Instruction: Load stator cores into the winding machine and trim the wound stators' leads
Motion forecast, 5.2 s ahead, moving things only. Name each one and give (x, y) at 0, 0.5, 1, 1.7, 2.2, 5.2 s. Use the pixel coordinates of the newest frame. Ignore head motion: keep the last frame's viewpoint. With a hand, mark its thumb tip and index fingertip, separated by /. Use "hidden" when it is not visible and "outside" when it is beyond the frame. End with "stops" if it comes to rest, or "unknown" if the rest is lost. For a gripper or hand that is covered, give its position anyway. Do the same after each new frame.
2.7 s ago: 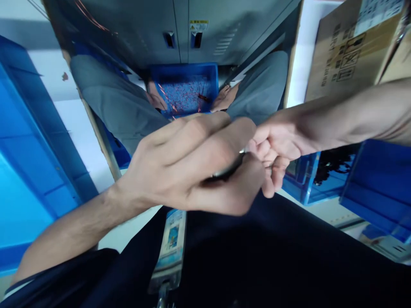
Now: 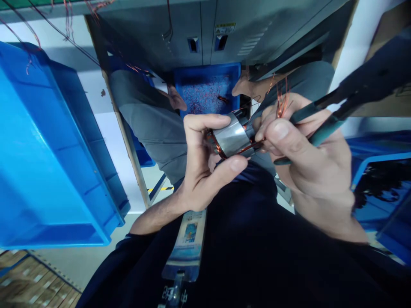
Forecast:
teal-handled wire cutters: (344, 101) (282, 142) (252, 162) (210, 121) (250, 148) (240, 167)
copper-wound steel stator: (232, 137) (196, 127) (195, 135) (186, 123) (200, 148) (192, 156)
left hand: (249, 158)/(224, 124) (211, 130)/(187, 117) (204, 149)/(182, 126) (209, 124)/(197, 112) (177, 165)/(198, 108) (196, 174)/(199, 129)

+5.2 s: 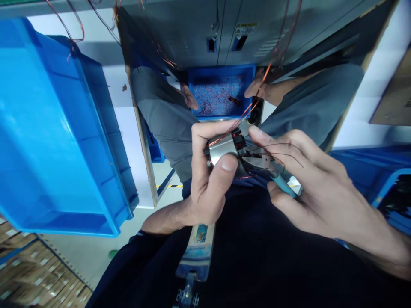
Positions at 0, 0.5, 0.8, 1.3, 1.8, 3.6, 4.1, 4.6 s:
teal-handled wire cutters: (271, 168) (273, 164) (292, 167) (276, 166) (263, 151) hidden hidden (244, 154)
copper-wound steel stator: (226, 152) (229, 156) (217, 148) (229, 158) (222, 151) outside outside outside
left hand: (231, 171)/(233, 125) (223, 161)/(231, 128) (211, 153)/(217, 115) (226, 166)/(231, 131) (211, 144)/(213, 132) outside unknown
right hand: (270, 186)/(250, 132) (267, 176)/(255, 134) (271, 190)/(281, 171) (270, 171)/(249, 131) (257, 158)/(238, 133) unknown

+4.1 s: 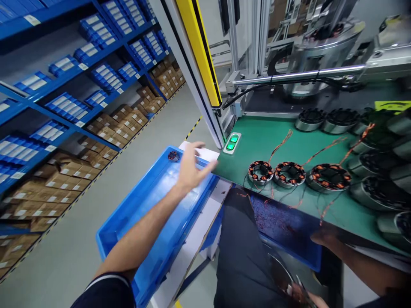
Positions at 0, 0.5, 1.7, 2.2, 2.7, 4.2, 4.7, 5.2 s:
teal-handled wire cutters: hidden outside outside outside outside (290, 258) outside outside
copper-wound steel stator: (260, 173) (256, 173) outside (324, 303) (315, 290) (272, 246) (311, 297) outside
left hand: (212, 163)/(205, 146) (266, 181)/(258, 162) outside/(314, 297) unknown

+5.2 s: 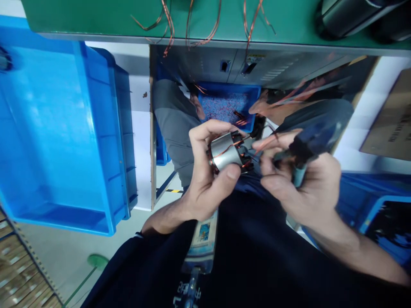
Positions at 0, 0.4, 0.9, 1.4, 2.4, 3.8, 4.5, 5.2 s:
teal-handled wire cutters: (303, 152) (283, 169) (265, 178) (258, 166) (254, 161) (238, 157) (301, 154) (353, 124)
copper-wound steel stator: (228, 153) (215, 148) (219, 157) (216, 154) (218, 158) hidden (7, 85) (7, 85)
copper-wound steel stator: outside outside outside outside outside outside (187, 93) (245, 149)
left hand: (241, 177)/(230, 129) (226, 163)/(214, 126) (230, 182)/(225, 134) (220, 159)/(212, 138) (218, 148)/(215, 150) outside (179, 105)/(201, 42) (253, 173)/(253, 145)
right hand: (250, 173)/(253, 154) (260, 175)/(255, 156) (260, 183)/(247, 158) (252, 171)/(233, 140) (247, 168)/(232, 133) (228, 163)/(228, 151) (282, 160)/(273, 150) (267, 148)/(267, 159)

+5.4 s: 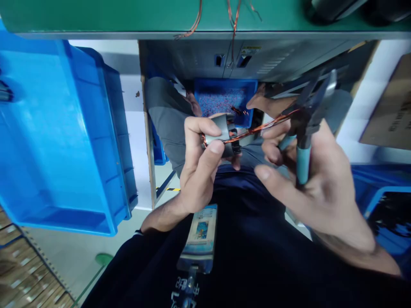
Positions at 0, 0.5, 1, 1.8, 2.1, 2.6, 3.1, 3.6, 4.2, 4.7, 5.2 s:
teal-handled wire cutters: (306, 124) (251, 170) (244, 158) (225, 104) (254, 122) (265, 163) (268, 168) (255, 157) (259, 159) (257, 161) (252, 158)
copper-wound steel stator: (222, 136) (214, 136) (206, 135) (193, 116) (218, 140) (221, 149) (224, 150) (218, 142) (225, 154) (229, 156) (225, 151)
right hand: (257, 168)/(256, 143) (246, 184)/(227, 155) (233, 163)/(223, 155) (218, 105)/(213, 120) (225, 154)/(226, 145) (253, 174)/(240, 143) (264, 170)/(246, 143) (254, 163)/(237, 141) (251, 167)/(238, 134) (246, 166)/(235, 134) (256, 164)/(239, 133)

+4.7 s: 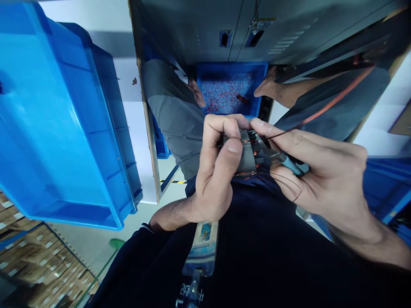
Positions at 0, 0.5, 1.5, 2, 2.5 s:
copper-wound steel stator: (243, 152) (236, 146) (95, 137) outside hidden
left hand: (234, 145)/(239, 142) (239, 145)/(235, 129) (105, 143)/(80, 118) (20, 122)/outside outside
right hand: (262, 164)/(253, 125) (274, 161)/(259, 123) unknown

